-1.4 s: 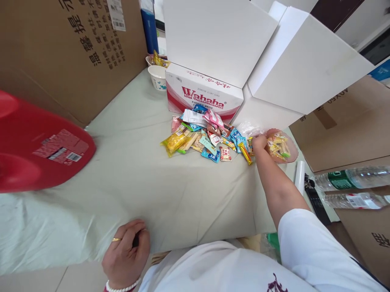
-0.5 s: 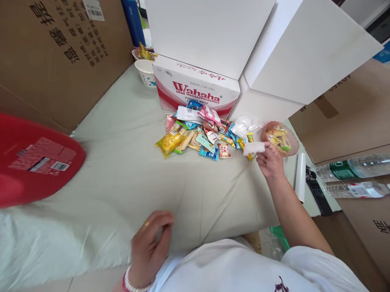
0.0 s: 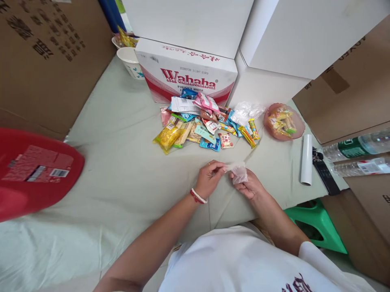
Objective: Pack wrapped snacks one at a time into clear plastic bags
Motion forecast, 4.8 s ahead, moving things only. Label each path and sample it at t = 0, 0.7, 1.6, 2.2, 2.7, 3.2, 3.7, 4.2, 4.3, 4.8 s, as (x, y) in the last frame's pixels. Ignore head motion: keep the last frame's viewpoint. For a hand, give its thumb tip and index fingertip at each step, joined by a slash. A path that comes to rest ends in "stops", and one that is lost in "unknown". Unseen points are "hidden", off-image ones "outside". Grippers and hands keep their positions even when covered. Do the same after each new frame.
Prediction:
clear plastic bag: (238, 172) (222, 160) (225, 158) (215, 163) (227, 161) (224, 173) (220, 175) (220, 174) (220, 174) (234, 163)
left hand: (227, 167)/(227, 167) (223, 165)/(214, 167) (209, 153)/(204, 157) (208, 153)/(207, 157) (206, 156)/(206, 157) (219, 159)/(217, 164) (212, 154)/(213, 162) (207, 151)/(210, 162) (207, 150)/(209, 162) (229, 179)/(221, 166)
right hand: (233, 172)/(235, 169) (231, 160)/(230, 158) (242, 166)/(238, 166) (267, 153)/(264, 155) (242, 157)/(242, 152) (237, 169)/(231, 161) (229, 173)/(233, 166) (233, 174)/(233, 175) (234, 173)/(234, 175) (247, 159)/(248, 161)

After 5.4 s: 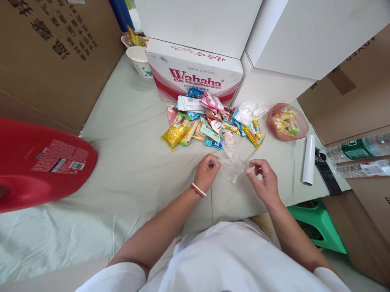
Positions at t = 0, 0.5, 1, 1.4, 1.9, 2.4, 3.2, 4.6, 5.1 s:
clear plastic bag: (232, 166) (222, 170) (224, 179) (230, 173) (240, 183) (227, 187) (237, 176) (228, 178) (227, 183)
left hand: (221, 162)/(215, 167) (206, 165)/(208, 178) (200, 185)/(199, 191) (221, 178)/(211, 164) (213, 177)/(209, 189) (192, 178)/(192, 181) (216, 180)/(211, 165) unknown
right hand: (244, 170)/(247, 165) (253, 167)/(252, 168) (245, 176)/(243, 177) (245, 185)/(244, 186) (254, 171)/(251, 164) (242, 157)/(242, 159) (259, 149)/(257, 149) (242, 155)/(240, 147) (212, 117)/(217, 113)

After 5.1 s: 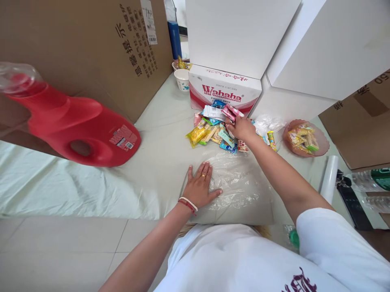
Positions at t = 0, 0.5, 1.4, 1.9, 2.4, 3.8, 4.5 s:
clear plastic bag: (235, 183) (235, 183) (235, 183) (235, 183) (234, 187) (234, 169) (231, 175)
brown snack packet: (229, 122) (232, 125) (234, 173) (232, 177) (236, 178) (232, 174) (230, 175)
left hand: (222, 190)/(213, 166) (221, 190)/(214, 167) (223, 194)/(213, 167) (219, 189)/(211, 168) (206, 193)/(221, 190) (214, 176)/(226, 170) (204, 174)/(206, 165)
right hand: (230, 124)/(235, 121) (241, 129)/(239, 127) (242, 177)/(241, 167) (238, 184)/(230, 170) (258, 202)/(253, 200) (230, 153)/(228, 153) (235, 184)/(231, 188)

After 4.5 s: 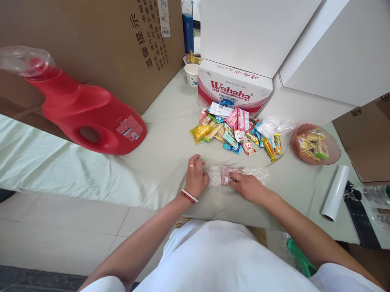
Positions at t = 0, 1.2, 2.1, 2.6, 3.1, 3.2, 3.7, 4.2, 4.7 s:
clear plastic bag: (232, 175) (239, 174) (336, 149) (314, 139) (320, 146) stops
brown snack packet: (230, 175) (237, 174) (336, 149) (314, 139) (320, 146) stops
clear plastic bag: hidden hidden hidden hidden hidden hidden (269, 130) (275, 138) (272, 143)
left hand: (204, 171)/(207, 163) (234, 172)/(228, 164) (193, 182)/(193, 180) (185, 188)/(184, 183) (181, 188)/(182, 184) (180, 188)/(183, 184) (181, 188)/(183, 184) (189, 187)/(194, 184) (198, 192)/(203, 192)
right hand: (234, 185)/(230, 188) (252, 176)/(254, 172) (337, 146)/(338, 145) (309, 137)/(308, 134) (291, 116)/(291, 116) (294, 119)/(292, 119) (266, 136)/(269, 135) (283, 135)/(283, 138) (275, 141)/(275, 144)

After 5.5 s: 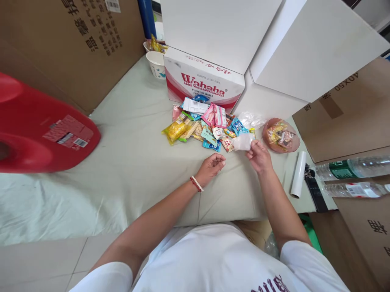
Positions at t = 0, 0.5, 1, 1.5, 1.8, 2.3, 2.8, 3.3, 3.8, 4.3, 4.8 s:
clear plastic bag: (243, 143) (226, 157) (228, 163) (230, 159) (223, 160) (229, 162) (234, 161) (242, 167) (236, 171) (235, 177) (229, 185)
left hand: (228, 163)/(224, 161) (221, 158)/(216, 162) (221, 158)/(218, 160) (223, 162)/(217, 163) (221, 157)/(217, 162) (228, 168)/(222, 170) (219, 157)/(214, 161) (218, 157)/(212, 156) (239, 184)/(232, 190) (237, 184)/(229, 190) (215, 188)/(211, 195)
right hand: (250, 143)/(251, 147) (235, 162)/(235, 166) (234, 171)/(233, 172) (240, 168)/(241, 165) (227, 168)/(228, 171) (232, 162)/(232, 165) (250, 167)/(250, 168) (255, 178)/(254, 180) (243, 183)/(242, 187) (242, 183)/(240, 184) (241, 190)/(240, 187)

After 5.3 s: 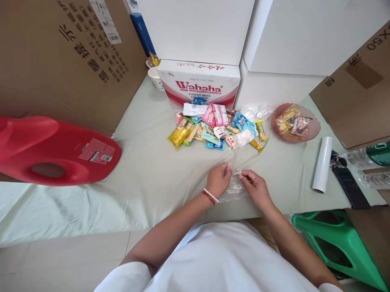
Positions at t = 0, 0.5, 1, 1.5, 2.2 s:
clear plastic bag: (233, 180) (232, 194) (234, 197) (233, 197) (224, 194)
left hand: (231, 169)/(229, 172) (219, 166)/(223, 174) (225, 178)/(222, 174) (216, 169)/(216, 175) (231, 168)/(226, 169)
right hand: (239, 176)/(238, 178) (251, 178)/(244, 181) (235, 171)/(235, 173) (237, 175)/(238, 178) (236, 179)/(228, 169)

